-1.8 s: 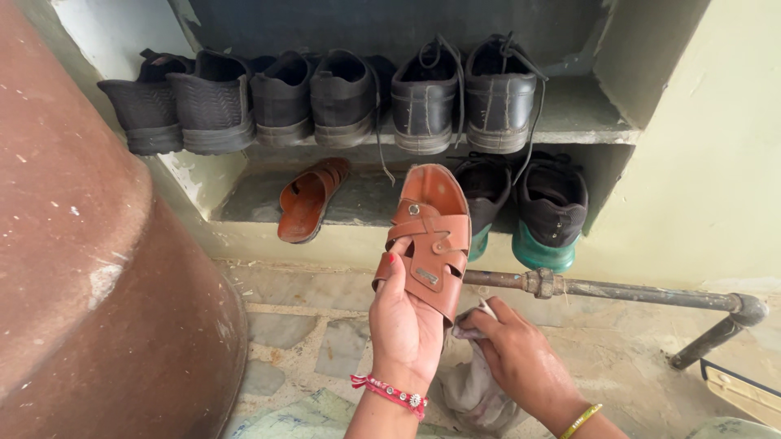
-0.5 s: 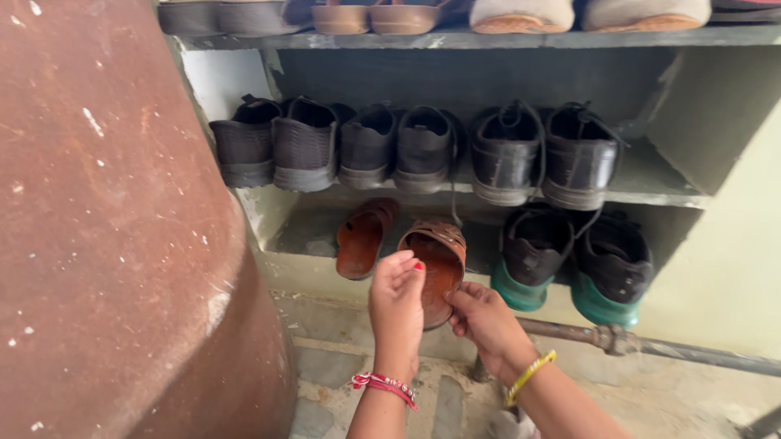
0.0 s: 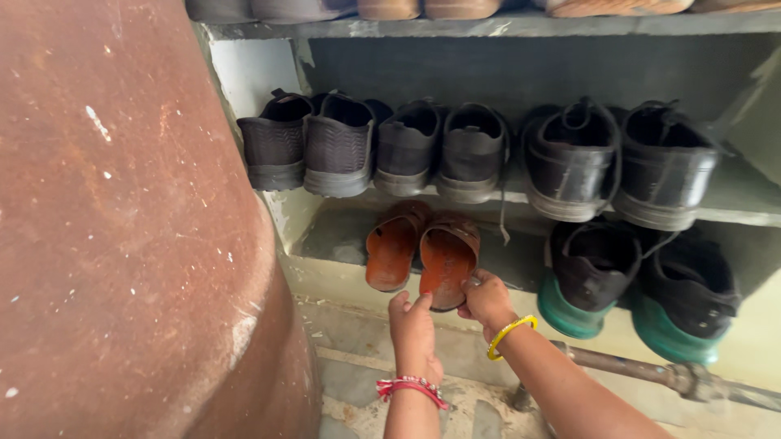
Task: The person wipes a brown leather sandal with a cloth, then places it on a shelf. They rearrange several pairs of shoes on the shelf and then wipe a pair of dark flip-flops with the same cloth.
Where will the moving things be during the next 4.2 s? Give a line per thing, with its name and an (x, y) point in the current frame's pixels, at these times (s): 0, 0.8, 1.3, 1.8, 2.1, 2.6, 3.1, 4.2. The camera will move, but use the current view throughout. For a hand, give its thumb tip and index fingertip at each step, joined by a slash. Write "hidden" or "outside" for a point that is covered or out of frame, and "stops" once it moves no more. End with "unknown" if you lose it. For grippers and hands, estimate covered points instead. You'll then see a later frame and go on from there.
brown leather sandal: (448, 261) (362, 247) (357, 253) (358, 216) stops
brown leather sandal: (393, 249) (315, 244) (288, 201) stops
left hand: (427, 293)/(407, 291) (366, 285)/(365, 279) (364, 278)/(371, 270) (398, 261)/(381, 251) (510, 187)/(476, 163) outside outside outside
right hand: (462, 280)/(459, 278) (389, 272)/(387, 269) (386, 283)/(397, 249) (388, 269)/(387, 246) (486, 188)/(478, 154) outside outside outside

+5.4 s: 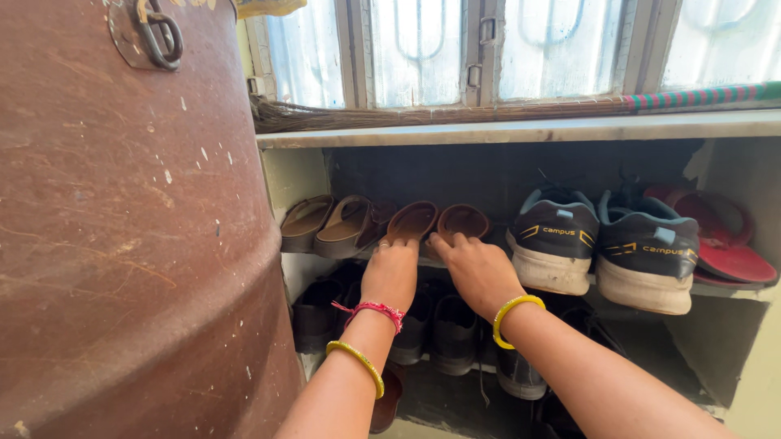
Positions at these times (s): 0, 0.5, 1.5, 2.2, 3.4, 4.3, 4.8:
tan slipper: (410, 227) (424, 232) (430, 237) stops
tan slipper: (461, 228) (476, 234) (477, 243) stops
dark brown thong sandal with beige footbed: (347, 228) (347, 228) (347, 228) (333, 223) (354, 230) (361, 234) (361, 234)
left hand: (402, 264)/(407, 250) (428, 267)/(429, 256) (405, 269)/(405, 235) (315, 251)/(294, 222) (330, 265)/(309, 239) (386, 341)/(354, 303) (520, 387)/(516, 343)
right hand: (458, 262)/(438, 235) (466, 274)/(472, 264) (431, 260)/(429, 246) (339, 271)/(331, 240) (343, 268)/(350, 241) (412, 336)/(416, 300) (572, 391)/(593, 355)

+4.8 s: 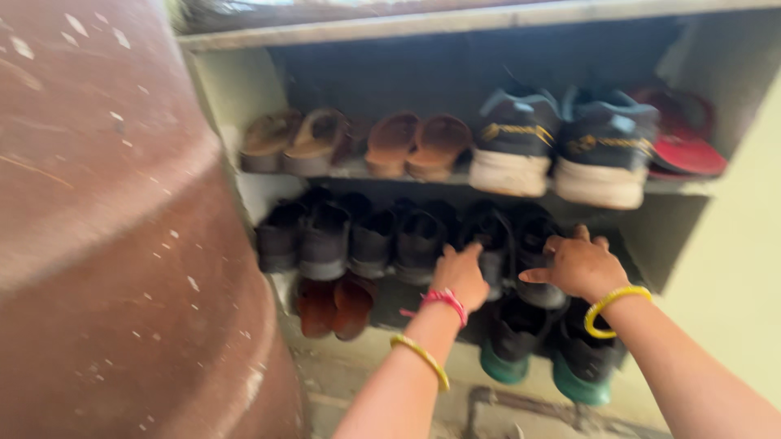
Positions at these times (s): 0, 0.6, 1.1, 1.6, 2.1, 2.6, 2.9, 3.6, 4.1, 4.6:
black leather lace-up shoe: (488, 250) (525, 252) (565, 255) (565, 255) (567, 255) (565, 252) (559, 247) (541, 234) (557, 242) (562, 252)
black leather lace-up shoe: (538, 254) (586, 270) (630, 267) (634, 263) (634, 262) (635, 263) (630, 259) (626, 250) (617, 250) hidden
left hand: (479, 282)/(478, 243) (522, 280)/(527, 261) (568, 292)/(569, 270) (575, 302)/(560, 279) (584, 298)/(560, 275) (562, 292)/(559, 264) (543, 281)/(548, 256) (545, 275)/(534, 247) (566, 284)/(547, 245) (552, 283)/(531, 241)
right hand: (527, 282)/(549, 249) (577, 298)/(594, 271) (620, 293)/(642, 260) (629, 298)/(644, 267) (633, 294)/(634, 259) (637, 288)/(622, 244) (631, 275)/(626, 250) (619, 270)/(626, 255) (610, 274)/(617, 252) (587, 261)/(590, 225)

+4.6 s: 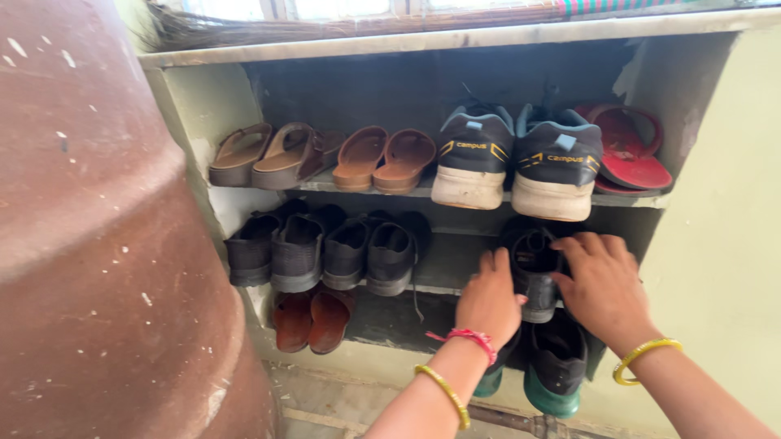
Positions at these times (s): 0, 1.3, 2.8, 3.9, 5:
black slip-on shoe with grey sole: (345, 252) (382, 248) (415, 254) stops
black slip-on shoe with grey sole: (390, 256) (427, 267) (463, 263) stops
dark knit sneaker with grey sole: (253, 249) (253, 249) (246, 231) (316, 235) (314, 253)
dark knit sneaker with grey sole: (298, 252) (298, 252) (293, 244) (353, 252) (363, 258)
left hand: (522, 299)/(501, 257) (390, 279)/(402, 267) (267, 250)/(251, 227) (311, 261)/(313, 253) (446, 335)/(447, 305)
right hand: (555, 277)/(558, 242) (435, 287)/(435, 264) (305, 274)/(305, 226) (354, 280)/(358, 244) (454, 325)/(451, 318)

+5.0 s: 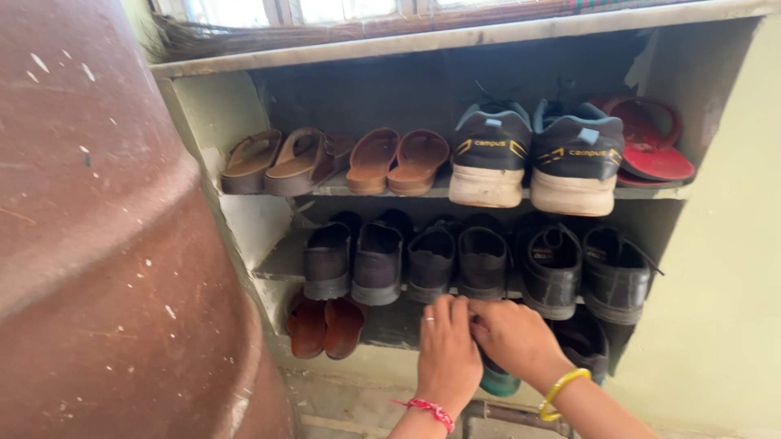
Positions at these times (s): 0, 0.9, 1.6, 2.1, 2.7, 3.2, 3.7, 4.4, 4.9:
black sneaker with green sole: (497, 372) (497, 372) (497, 372) (497, 372) (497, 372) (497, 372) (497, 372) (516, 332) (516, 331)
black sneaker with green sole: (583, 345) (583, 345) (583, 345) (583, 345) (583, 345) (583, 345) (583, 345) (559, 355) (558, 356)
left hand: (465, 335)/(465, 305) (483, 366)/(474, 340) (344, 287)/(296, 243) (324, 286)/(314, 250) (331, 267)/(314, 260) (330, 260)/(303, 236) (471, 361)/(476, 337) (509, 357)/(504, 344) (518, 367)/(511, 346)
right hand: (473, 326)/(469, 318) (510, 364)/(509, 340) (365, 286)/(375, 256) (365, 283)/(376, 253) (365, 285)/(374, 257) (372, 278)/(380, 236) (499, 369)/(498, 355) (553, 362)/(569, 346) (553, 375)/(559, 348)

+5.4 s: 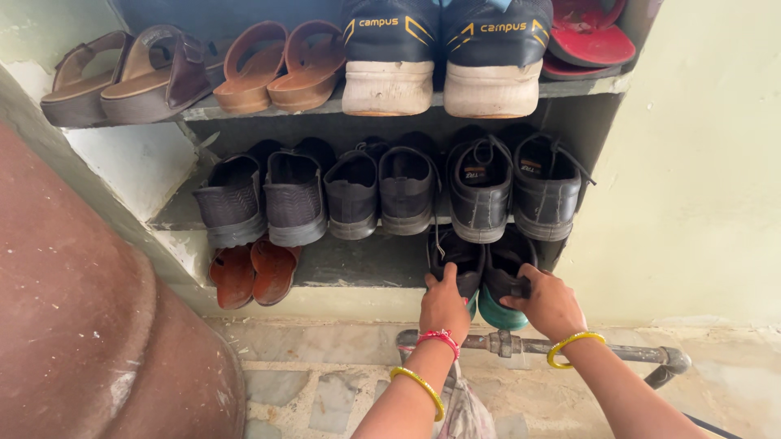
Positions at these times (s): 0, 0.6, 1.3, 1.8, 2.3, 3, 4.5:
black sneaker with green sole: (456, 260) (458, 262) (465, 273) (484, 280) stops
black sneaker with green sole: (508, 278) (517, 281) (527, 279) stops
left hand: (458, 302)/(451, 268) (467, 303)/(467, 269) (458, 307)/(463, 272) (601, 349)/(593, 305) outside outside outside
right hand: (503, 302)/(521, 282) (524, 303)/(528, 277) (526, 328)/(527, 274) (704, 352)/(698, 340) outside outside outside

